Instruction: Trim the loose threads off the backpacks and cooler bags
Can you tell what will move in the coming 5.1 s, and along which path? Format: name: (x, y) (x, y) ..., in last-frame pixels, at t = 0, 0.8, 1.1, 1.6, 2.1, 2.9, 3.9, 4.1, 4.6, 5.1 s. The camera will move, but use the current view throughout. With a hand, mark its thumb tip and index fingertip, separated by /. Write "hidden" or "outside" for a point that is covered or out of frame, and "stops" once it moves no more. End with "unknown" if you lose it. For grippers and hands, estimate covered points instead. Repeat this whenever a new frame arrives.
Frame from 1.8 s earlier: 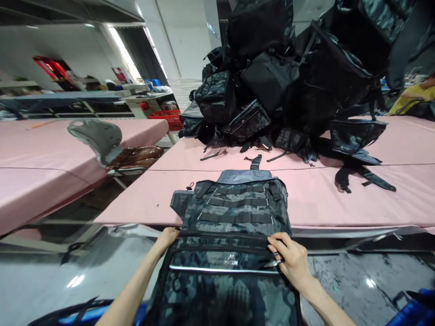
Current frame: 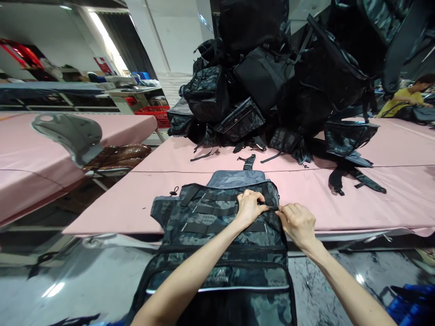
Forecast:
camouflage cooler backpack: (221, 254) (223, 250) (224, 244) stops
black thread snips: (275, 208) (281, 197) (295, 188) (285, 188) (291, 186) (288, 185) (293, 206) (291, 205) (288, 204) (278, 200)
left hand: (269, 209)/(264, 203) (262, 203)/(264, 202) (264, 190)/(268, 185) (274, 190)/(275, 192) (269, 187)/(271, 188) (272, 198)/(271, 201) (268, 195)/(268, 201) (267, 193)/(268, 199) (268, 195)/(267, 200) (266, 193)/(268, 197)
right hand: (280, 209)/(282, 211) (273, 198)/(276, 202) (283, 189)/(286, 195) (283, 185)/(286, 189) (282, 185)/(281, 187) (278, 186)/(275, 180) (286, 208)/(287, 198) (286, 205)/(286, 200) (286, 204)/(284, 204) (280, 201)/(279, 203)

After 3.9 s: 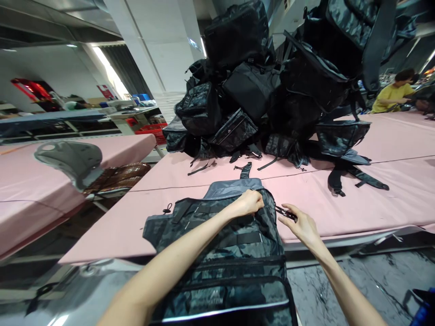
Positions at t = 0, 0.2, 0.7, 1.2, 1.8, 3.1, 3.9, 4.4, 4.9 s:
camouflage cooler backpack: (219, 261) (218, 261) (219, 260) (218, 262) (218, 265) (209, 267) (207, 258) (199, 255) (200, 254)
black thread snips: (287, 214) (285, 213) (281, 212) (270, 209) (277, 207) (283, 195) (177, 212) (174, 213) (173, 209)
left hand: (260, 205)/(260, 211) (259, 203)/(260, 209) (260, 205)/(259, 211) (259, 203)/(261, 207) (254, 203)/(258, 205) (157, 253)/(166, 253) (164, 227)/(172, 219) (160, 228)/(166, 222) (160, 228)/(167, 221)
right hand: (280, 216)/(281, 205) (279, 213)/(280, 207) (279, 212)/(278, 212) (273, 209)/(273, 212) (277, 207)/(278, 208) (276, 199)/(273, 195) (179, 213)/(183, 207) (172, 214)/(176, 211) (170, 211)/(174, 208)

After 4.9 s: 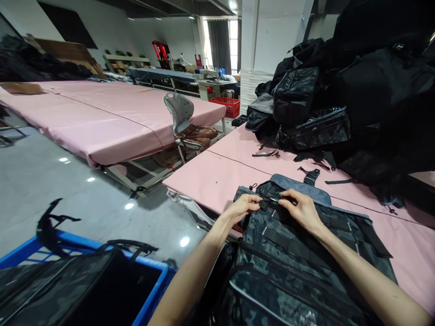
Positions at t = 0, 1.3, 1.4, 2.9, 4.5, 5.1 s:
black thread snips: (280, 199) (293, 189) (293, 189) (277, 203) (275, 206) (274, 207)
left hand: (261, 211)/(265, 206) (267, 198)/(270, 191) (271, 198)/(275, 193) (265, 189)/(266, 191) (260, 189)/(263, 191) unknown
right hand: (280, 201)/(279, 198) (282, 195)/(284, 199) (281, 195)/(283, 199) (280, 206)/(280, 203) (280, 207)/(275, 208) (277, 206)/(273, 207)

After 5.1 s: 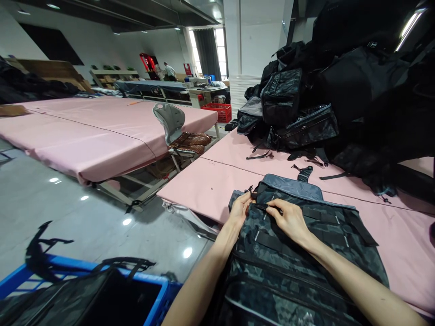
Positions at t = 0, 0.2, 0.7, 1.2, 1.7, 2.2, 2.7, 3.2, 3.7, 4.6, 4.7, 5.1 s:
camouflage cooler backpack: (299, 266) (299, 267) (295, 269) (299, 285) (332, 233) (328, 246) (318, 235) (332, 247) (325, 244) (311, 241) (316, 243) (287, 229)
black thread snips: (266, 207) (280, 200) (282, 194) (360, 228) outside outside outside (418, 265) (401, 252) (425, 279) (430, 282) (425, 253)
right hand: (269, 206)/(266, 207) (276, 201)/(274, 203) (280, 197)/(280, 194) (267, 170)/(275, 174) outside (424, 304)/(417, 305) (417, 300)/(420, 309) (433, 271)/(422, 262) (411, 262)/(406, 257) (410, 271)/(413, 283) (412, 276)/(415, 289) (407, 251)/(400, 238)

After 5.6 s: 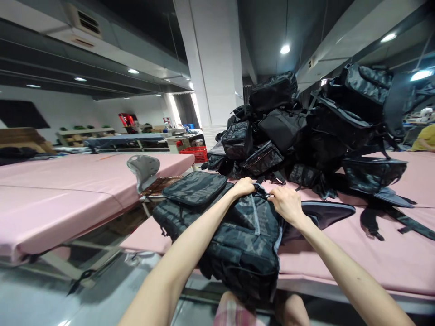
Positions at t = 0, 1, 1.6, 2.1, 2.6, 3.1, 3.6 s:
camouflage cooler backpack: (221, 231) (221, 233) (223, 236) (226, 241) (231, 246) (261, 212) (281, 225)
black thread snips: (268, 195) (284, 204) (279, 206) (295, 221) (299, 232) hidden hidden
left hand: (255, 191)/(254, 192) (251, 220)/(262, 219) (251, 220)/(262, 218) (259, 224)/(262, 222) (272, 236)/(270, 225) (209, 160)/(212, 149) (213, 201)/(213, 196)
right hand: (270, 197)/(272, 197) (284, 206)/(283, 205) (281, 208)/(280, 208) (293, 223)/(292, 219) (288, 231)/(292, 231) (247, 131)/(248, 140) (255, 169)/(259, 173)

